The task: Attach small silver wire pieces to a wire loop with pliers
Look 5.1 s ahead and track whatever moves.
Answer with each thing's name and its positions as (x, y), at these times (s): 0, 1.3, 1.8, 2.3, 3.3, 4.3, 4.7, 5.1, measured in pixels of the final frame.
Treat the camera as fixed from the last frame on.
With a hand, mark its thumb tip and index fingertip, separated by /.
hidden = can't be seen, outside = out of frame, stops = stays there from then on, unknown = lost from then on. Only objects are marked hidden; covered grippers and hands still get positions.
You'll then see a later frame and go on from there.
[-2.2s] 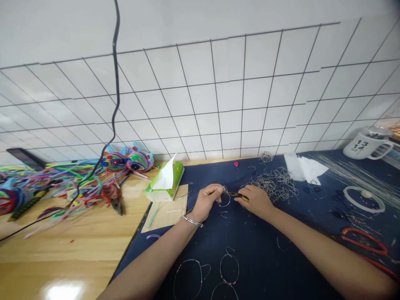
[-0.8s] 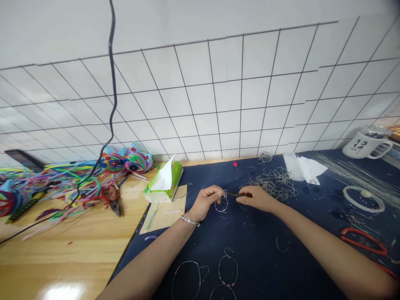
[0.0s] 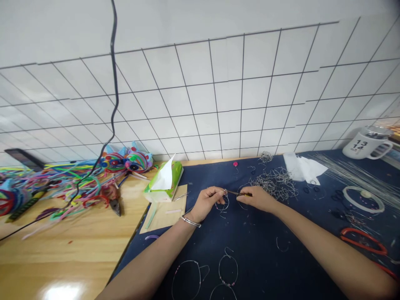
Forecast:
silver wire loop: (222, 202) (219, 194) (219, 195) (219, 194) (220, 197) (221, 199) (220, 197) (220, 196)
left hand: (223, 192)/(226, 194) (217, 187)/(219, 190) (217, 187)/(218, 192) (217, 187)/(219, 191) (220, 190)/(221, 192) (221, 189)/(223, 193) (220, 187)/(221, 192) (218, 187)/(221, 191)
right hand: (240, 198)/(243, 202) (241, 192)/(243, 189) (240, 193)/(243, 191) (240, 193)/(243, 192) (240, 192)/(241, 192) (238, 194)/(240, 195) (238, 194)/(241, 196) (240, 194)/(241, 192)

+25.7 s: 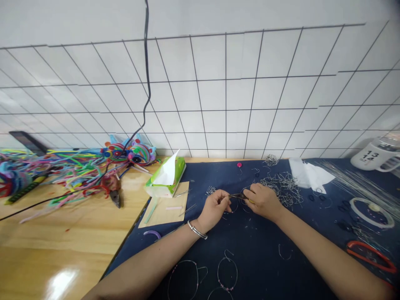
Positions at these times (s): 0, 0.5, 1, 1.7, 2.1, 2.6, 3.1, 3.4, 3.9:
left hand: (229, 197)/(230, 201) (229, 198)/(230, 201) (226, 193)/(227, 195) (228, 196)/(230, 198) (229, 196)/(230, 199) (230, 197)/(230, 201) (229, 195)/(230, 199) (225, 192)/(227, 194) (225, 191)/(226, 193)

